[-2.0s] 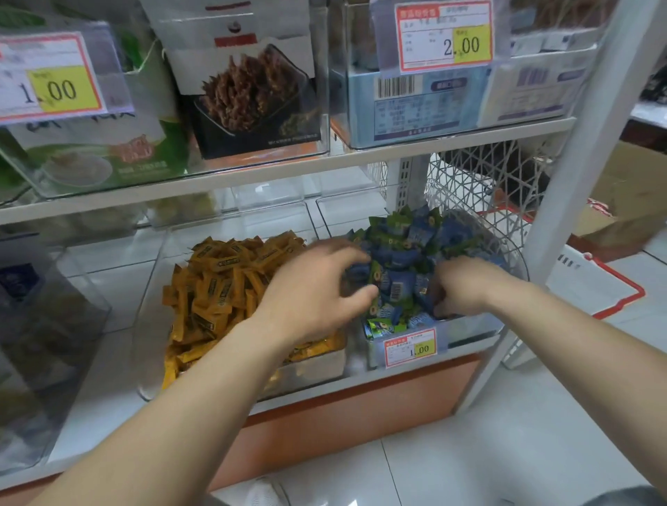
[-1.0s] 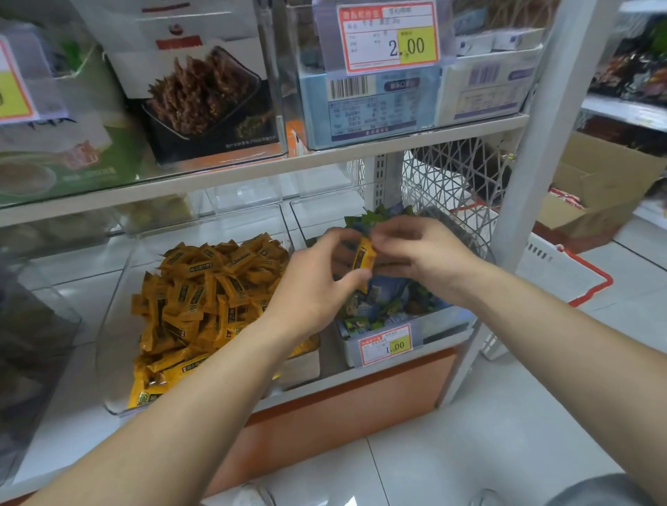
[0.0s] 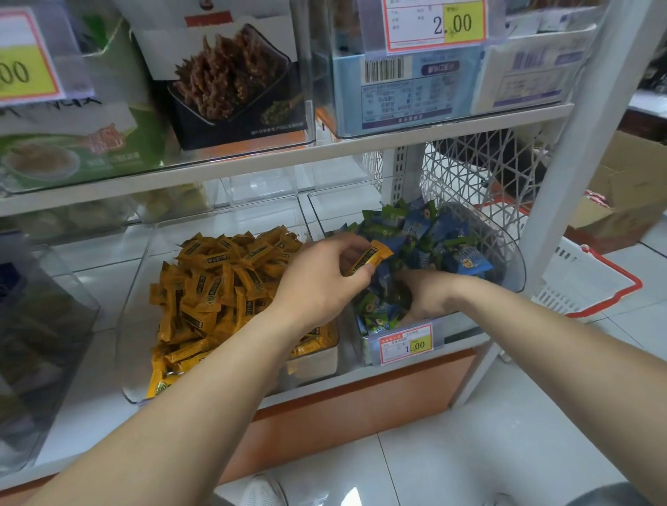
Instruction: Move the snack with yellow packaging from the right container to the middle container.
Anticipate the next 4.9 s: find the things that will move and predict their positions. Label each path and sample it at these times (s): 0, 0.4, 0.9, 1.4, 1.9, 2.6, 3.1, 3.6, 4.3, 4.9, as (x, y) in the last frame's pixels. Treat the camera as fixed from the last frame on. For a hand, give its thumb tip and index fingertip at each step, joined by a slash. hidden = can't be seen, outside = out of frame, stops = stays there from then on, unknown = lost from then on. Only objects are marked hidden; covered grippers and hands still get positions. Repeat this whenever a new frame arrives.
yellow snack packet: (369, 257) (367, 258) (369, 254) (355, 221) hidden hidden hidden hidden hidden hidden
yellow snack packet: hidden hidden (404, 289) (376, 231) hidden hidden hidden hidden hidden hidden
yellow snack packet: hidden hidden hidden hidden hidden (364, 307) (360, 241) hidden hidden hidden
left hand: (373, 263)/(376, 247) (372, 265)/(373, 249) (369, 263)/(367, 241) (362, 226)/(357, 214) (316, 246)/(302, 217) (353, 279)/(352, 268) (367, 245)/(360, 223) (373, 255)/(373, 242) (397, 302)/(381, 270) (403, 272)/(396, 277)
right hand: (390, 329)/(385, 284) (383, 335)/(386, 309) (388, 302)/(395, 290) (375, 238)/(380, 226) (368, 315)/(364, 291) (370, 316)/(371, 302) (367, 251)/(367, 235) (451, 263)/(447, 236) (456, 300)/(446, 291) (437, 296)/(436, 296)

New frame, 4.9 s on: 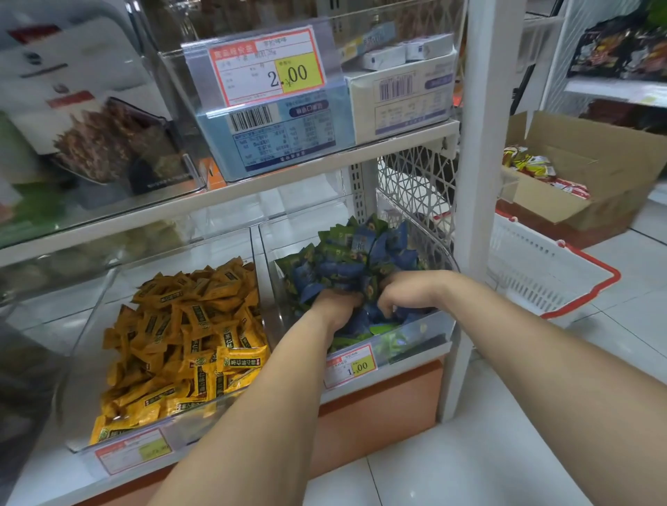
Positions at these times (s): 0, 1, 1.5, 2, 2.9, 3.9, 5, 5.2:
yellow snack packet: hidden (346, 269) (329, 252) hidden hidden hidden hidden hidden
left hand: (356, 291)/(353, 296) (365, 268)/(359, 267) (338, 254)/(342, 245) (238, 280)/(226, 245) (368, 315)/(357, 310) (371, 280)/(360, 258) (360, 307)/(355, 294) (367, 320)/(356, 320)
right hand: (385, 314)/(385, 312) (365, 276)/(359, 282) (355, 263)/(355, 238) (322, 290)/(323, 268) (405, 313)/(417, 318) (381, 270)/(366, 264) (382, 321)/(371, 313) (379, 311)/(375, 316)

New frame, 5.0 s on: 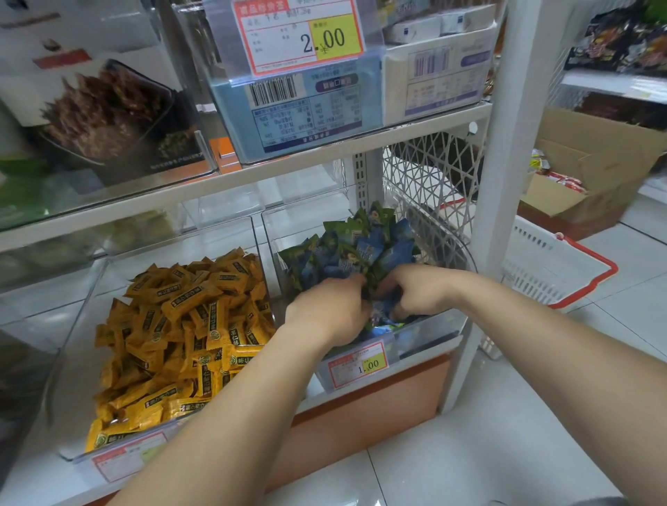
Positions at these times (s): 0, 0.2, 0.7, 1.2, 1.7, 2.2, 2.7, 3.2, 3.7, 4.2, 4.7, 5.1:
left hand: (372, 301)/(364, 288) (379, 315)/(365, 314) (366, 324)/(382, 301) (369, 266)/(366, 261) (235, 266)/(216, 241) (282, 288)/(279, 254) (285, 289)/(281, 253) (284, 289)/(280, 254) (241, 251)/(232, 221) (292, 286)/(272, 247) (287, 290)/(273, 251) (288, 290)/(274, 252)
right hand: (393, 316)/(380, 307) (389, 305)/(385, 310) (376, 312)/(367, 301) (372, 270)/(366, 251) (352, 262)/(348, 250) (309, 311)/(298, 283) (300, 273)/(301, 274) (288, 276)/(305, 282) (280, 240)/(272, 239) (316, 277)/(332, 279) (318, 294)/(318, 287) (311, 276)/(310, 287)

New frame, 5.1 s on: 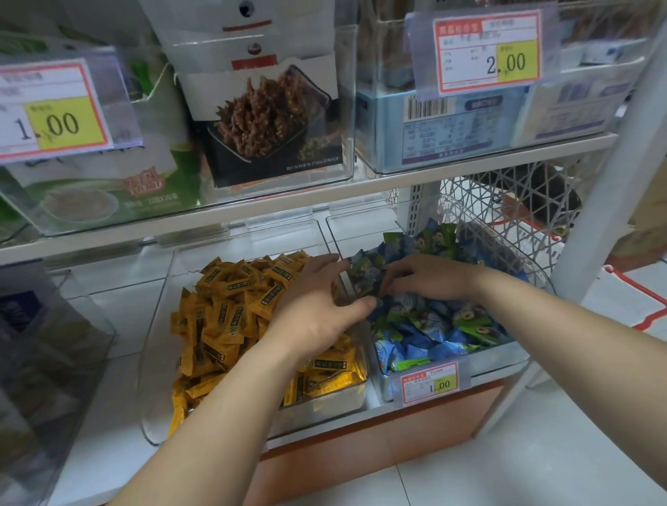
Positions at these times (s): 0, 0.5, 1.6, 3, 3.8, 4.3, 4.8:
left hand: (375, 298)/(350, 258) (375, 285)/(355, 249) (374, 297)/(351, 257) (342, 269)/(326, 244) (368, 287)/(348, 254) stops
right hand: (382, 285)/(379, 296) (393, 247)/(389, 246) (373, 305)/(381, 287) (412, 261)/(412, 257) (356, 305)/(346, 280) (425, 260)/(418, 231) (380, 247)/(380, 245)

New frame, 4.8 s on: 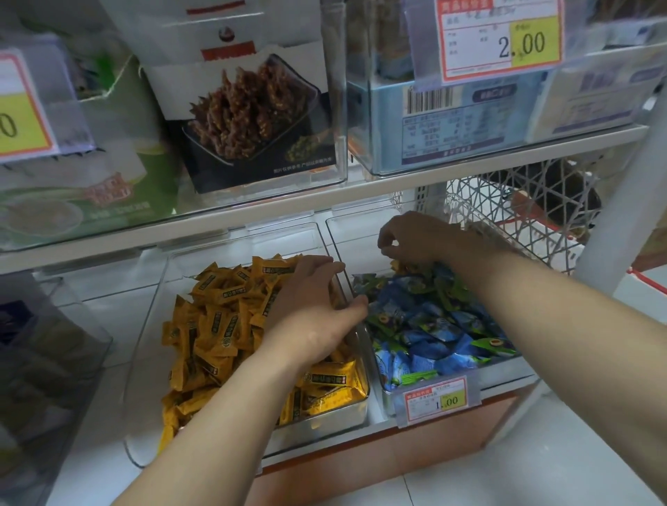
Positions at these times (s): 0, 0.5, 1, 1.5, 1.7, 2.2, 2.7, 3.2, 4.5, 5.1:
yellow snack packet: (401, 268) (401, 268) (390, 267) (389, 243) (393, 229) (435, 279) (403, 262) hidden hidden hidden
left hand: (367, 297)/(348, 258) (368, 297)/(351, 259) (369, 297)/(352, 260) (369, 296)/(350, 261) (372, 288)/(348, 247) (454, 294)/(423, 231) (405, 275)/(391, 248) (328, 270)/(316, 242) (368, 295)/(354, 261) (368, 295)/(354, 261)
right hand: (382, 250)/(382, 248) (393, 285)/(411, 262) (380, 290)/(389, 280) (383, 258)/(388, 260) (381, 240)/(386, 249) (408, 254)/(399, 272) (419, 288)/(406, 262) (399, 243)/(392, 230) (393, 273)/(387, 271) (402, 277)/(386, 287)

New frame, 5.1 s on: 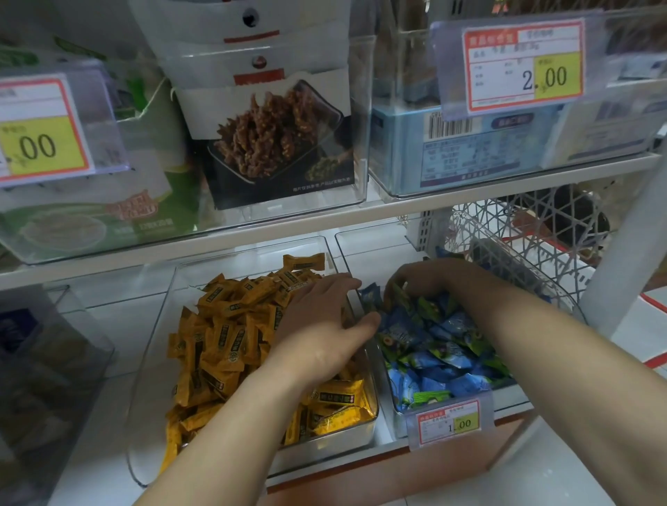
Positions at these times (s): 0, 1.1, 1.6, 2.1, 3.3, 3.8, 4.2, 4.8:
bunch of blue and green snack packets: hidden hidden hidden hidden (472, 285) (445, 290) (442, 288) (447, 297)
left hand: (379, 312)/(364, 277) (398, 289)/(387, 260) (391, 307)/(374, 272) (383, 304)/(372, 280) (453, 271)/(433, 252) (461, 265)/(420, 267) (459, 255)/(451, 267) (423, 309)/(424, 285)
right hand: (409, 293)/(392, 302) (464, 282)/(449, 281) (411, 275)/(395, 265) (418, 283)/(421, 288) (484, 297)/(493, 278) (444, 291)/(461, 274) (439, 294)/(453, 267) (473, 275)/(461, 271)

